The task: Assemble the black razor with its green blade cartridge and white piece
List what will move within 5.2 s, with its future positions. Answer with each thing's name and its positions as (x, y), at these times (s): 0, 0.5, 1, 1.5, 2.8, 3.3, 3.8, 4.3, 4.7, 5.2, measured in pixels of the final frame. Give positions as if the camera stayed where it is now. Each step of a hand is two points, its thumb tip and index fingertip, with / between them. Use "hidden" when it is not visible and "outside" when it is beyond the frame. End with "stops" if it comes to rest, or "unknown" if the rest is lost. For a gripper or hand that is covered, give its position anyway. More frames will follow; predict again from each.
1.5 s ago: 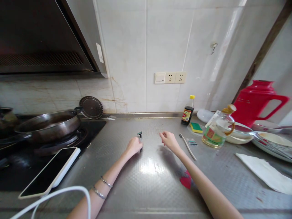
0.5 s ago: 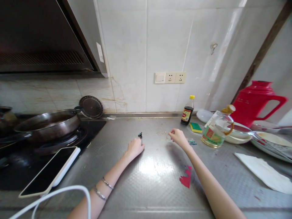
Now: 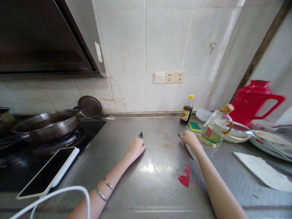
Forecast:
white toothbrush: (188, 147) (186, 146) (187, 146) (168, 140) (149, 144) stops
green blade cartridge in clear case: (191, 141) (191, 141) (191, 141) (191, 141) (191, 141) (191, 141) (191, 141) (187, 140) (160, 140) (156, 140)
left hand: (143, 144)/(141, 145) (145, 144)/(142, 146) (143, 141)/(140, 145) (151, 145)/(149, 148) (149, 149)/(148, 147) (151, 146)/(148, 146) (135, 133)/(133, 139) (130, 135)/(128, 140) (135, 139)/(134, 144) (142, 142)/(140, 145)
right hand: (183, 138)/(183, 138) (185, 140)/(185, 141) (185, 142)/(185, 143) (168, 135)/(171, 142) (159, 133)/(161, 143) (160, 133)/(162, 142) (193, 141)/(185, 135) (190, 143)/(185, 137) (163, 143)/(158, 138) (155, 138)/(155, 137)

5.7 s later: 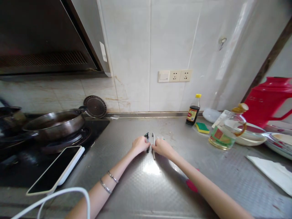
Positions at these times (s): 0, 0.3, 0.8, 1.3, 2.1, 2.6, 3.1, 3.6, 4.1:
black and silver razor handle: (148, 142) (148, 142) (148, 143) (148, 143) (148, 143) (149, 141) (150, 132) (154, 132) (158, 136)
small dark razor blade head: (146, 134) (146, 134) (146, 134) (146, 134) (146, 134) (147, 134) (149, 124) (152, 124) (157, 125)
left hand: (149, 144)/(146, 147) (149, 144)/(147, 147) (139, 135)/(138, 139) (135, 137)/(135, 140) (149, 143)/(145, 147) (149, 146)/(147, 148) (150, 138)/(148, 142) (154, 140)/(154, 145) (144, 124)/(147, 127)
right hand: (153, 145)/(156, 147) (153, 145)/(156, 147) (166, 135)/(168, 139) (172, 137)/(173, 141) (172, 137)/(174, 141) (172, 137)/(173, 141) (162, 130)/(159, 134) (153, 130)/(150, 133) (155, 131)/(155, 131)

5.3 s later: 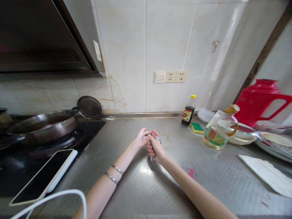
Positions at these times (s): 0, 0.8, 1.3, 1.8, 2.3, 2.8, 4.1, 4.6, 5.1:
black and silver razor handle: (151, 145) (153, 142) (156, 140) (157, 130) (153, 136) (146, 129) (145, 130) (146, 133) (147, 135)
white toothbrush: (151, 158) (151, 158) (151, 158) (151, 158) (151, 158) (151, 158) (155, 135) (168, 121) (159, 128)
small dark razor blade head: (148, 135) (141, 137) (141, 143) (141, 143) (141, 143) (141, 143) (141, 143) hidden hidden
left hand: (146, 128)/(154, 131) (142, 128)/(148, 131) (143, 127)/(146, 130) (149, 136)/(151, 135) (157, 144)/(157, 138) (149, 136)/(149, 134) (149, 136)/(148, 134) (151, 139)/(150, 135) (148, 141)/(149, 137)
right hand: (149, 135)/(149, 143) (151, 133)/(151, 142) (155, 130)/(151, 137) (155, 130)/(154, 129) (152, 134)/(152, 133) (152, 137)/(152, 138) (155, 138)/(154, 130) (172, 127)/(167, 121) (169, 132)/(160, 126)

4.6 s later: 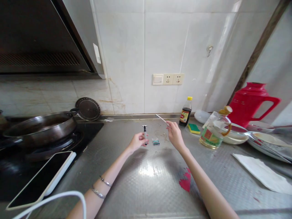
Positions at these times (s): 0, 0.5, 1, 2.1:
white toothbrush: (166, 122) (157, 128) (158, 130) (157, 132)
right hand: (169, 128)/(165, 122) (167, 132)/(158, 127) (168, 132)/(159, 128) (167, 134)/(158, 130)

